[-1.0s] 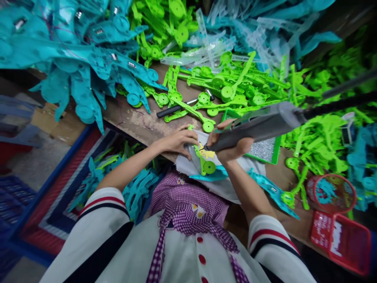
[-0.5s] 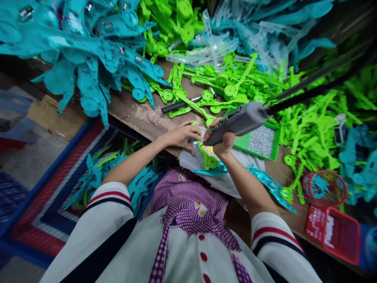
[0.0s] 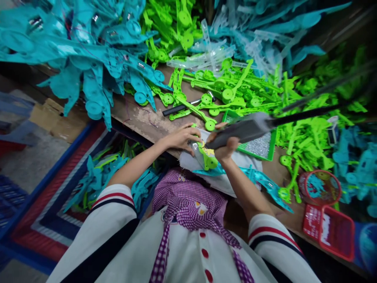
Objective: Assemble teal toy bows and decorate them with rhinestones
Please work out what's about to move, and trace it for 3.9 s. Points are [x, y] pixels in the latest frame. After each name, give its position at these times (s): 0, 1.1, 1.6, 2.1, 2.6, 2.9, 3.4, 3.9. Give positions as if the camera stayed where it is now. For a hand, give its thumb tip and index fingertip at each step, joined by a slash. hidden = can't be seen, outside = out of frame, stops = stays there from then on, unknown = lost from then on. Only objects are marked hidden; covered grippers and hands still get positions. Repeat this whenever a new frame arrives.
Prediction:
gray electric screwdriver: hidden [323, 138] [288, 112] [284, 114] [306, 116] [288, 152] [230, 145] [250, 152]
left hand: [194, 153]/[201, 144] [216, 158]/[212, 156] [217, 157]/[213, 156] [213, 150]/[210, 150] [215, 150]/[211, 149] [212, 149]/[210, 149] unknown

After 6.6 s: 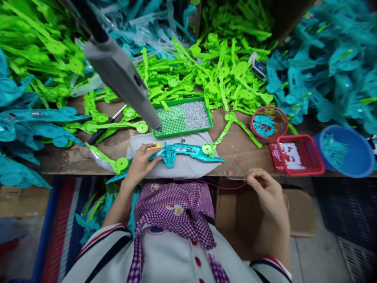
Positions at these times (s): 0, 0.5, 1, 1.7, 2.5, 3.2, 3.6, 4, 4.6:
left hand: [163, 158]/[164, 152] [223, 144]/[224, 147] [224, 155]/[224, 150] [220, 158]/[220, 158] [228, 142]/[229, 133] [222, 148]/[227, 141] [222, 148]/[227, 142] [222, 148]/[225, 144] [223, 144]/[223, 145]
right hand: [246, 170]/[247, 173] [215, 159]/[215, 159] [221, 158]/[220, 158] [225, 159]/[222, 159] [234, 138]/[232, 138] [229, 142]/[227, 144] [228, 143]/[227, 145] [227, 142]/[227, 144] [227, 142]/[229, 139]

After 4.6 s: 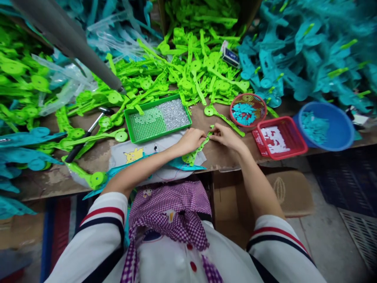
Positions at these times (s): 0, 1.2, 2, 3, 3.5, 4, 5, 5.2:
left hand: [206, 140]/[207, 141] [198, 146]/[199, 149] [199, 150]/[198, 150] [199, 150]/[196, 151] [199, 150]/[197, 150] [199, 150]/[196, 150] [198, 149]/[200, 149] [197, 148]/[201, 149]
right hand: [209, 138]/[212, 134] [209, 138]/[211, 135] [209, 138]/[211, 135] [207, 158]/[198, 153] [215, 154]/[205, 146] [213, 147]/[207, 141] [205, 141]/[207, 144] [205, 141]/[207, 143]

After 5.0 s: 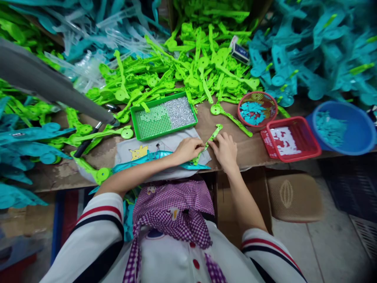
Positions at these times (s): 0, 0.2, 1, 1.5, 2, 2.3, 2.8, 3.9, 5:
left hand: [203, 148]/[205, 148] [202, 147]/[205, 147] [197, 151]/[203, 149] [201, 150]/[203, 151] [200, 151]/[203, 150] [199, 151]/[203, 150] [198, 151]/[203, 150] [191, 149]/[198, 149] [188, 162]/[193, 163]
right hand: [210, 140]/[213, 143] [210, 140]/[212, 142] [209, 149]/[205, 144] [211, 149]/[207, 141] [213, 145]/[207, 142] [216, 137]/[212, 135] [211, 135]/[213, 136] [204, 145]/[199, 142] [200, 149]/[200, 142]

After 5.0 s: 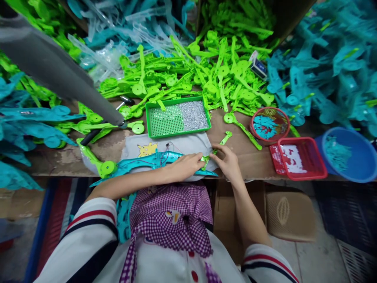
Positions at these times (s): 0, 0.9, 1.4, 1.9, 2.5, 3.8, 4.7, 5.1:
left hand: [196, 166]/[200, 167] [192, 163]/[200, 163] [190, 161]/[194, 161] [189, 161]/[196, 161] [178, 160]/[185, 162] [180, 158]/[184, 161] [169, 137]/[165, 142] [164, 149]/[164, 142]
right hand: [210, 154]/[210, 147] [210, 156]/[209, 155] [211, 156]/[208, 156] [198, 146]/[194, 142] [195, 166]/[189, 162] [196, 170]/[186, 161] [192, 166]/[186, 163] [183, 160]/[175, 155]

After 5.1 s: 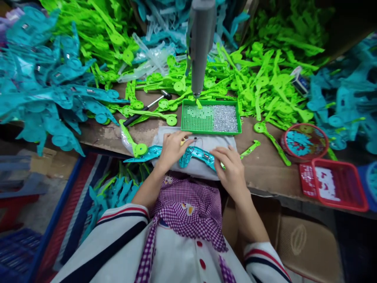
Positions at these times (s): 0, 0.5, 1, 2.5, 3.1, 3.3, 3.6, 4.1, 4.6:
left hand: [195, 142]/[195, 136] [192, 155]/[196, 153] [187, 149]/[187, 150] [193, 155]/[189, 163] [188, 150]/[192, 151] [194, 150]/[192, 149] [197, 150]/[193, 147] [196, 153]/[196, 158] [190, 160]/[197, 169]
right hand: [214, 155]/[206, 149] [197, 140]/[195, 140] [205, 154]/[203, 153] [199, 135]/[194, 130] [203, 148]/[203, 149] [197, 155]/[199, 158] [185, 155]/[189, 157] [204, 144]/[206, 151] [195, 144]/[190, 142]

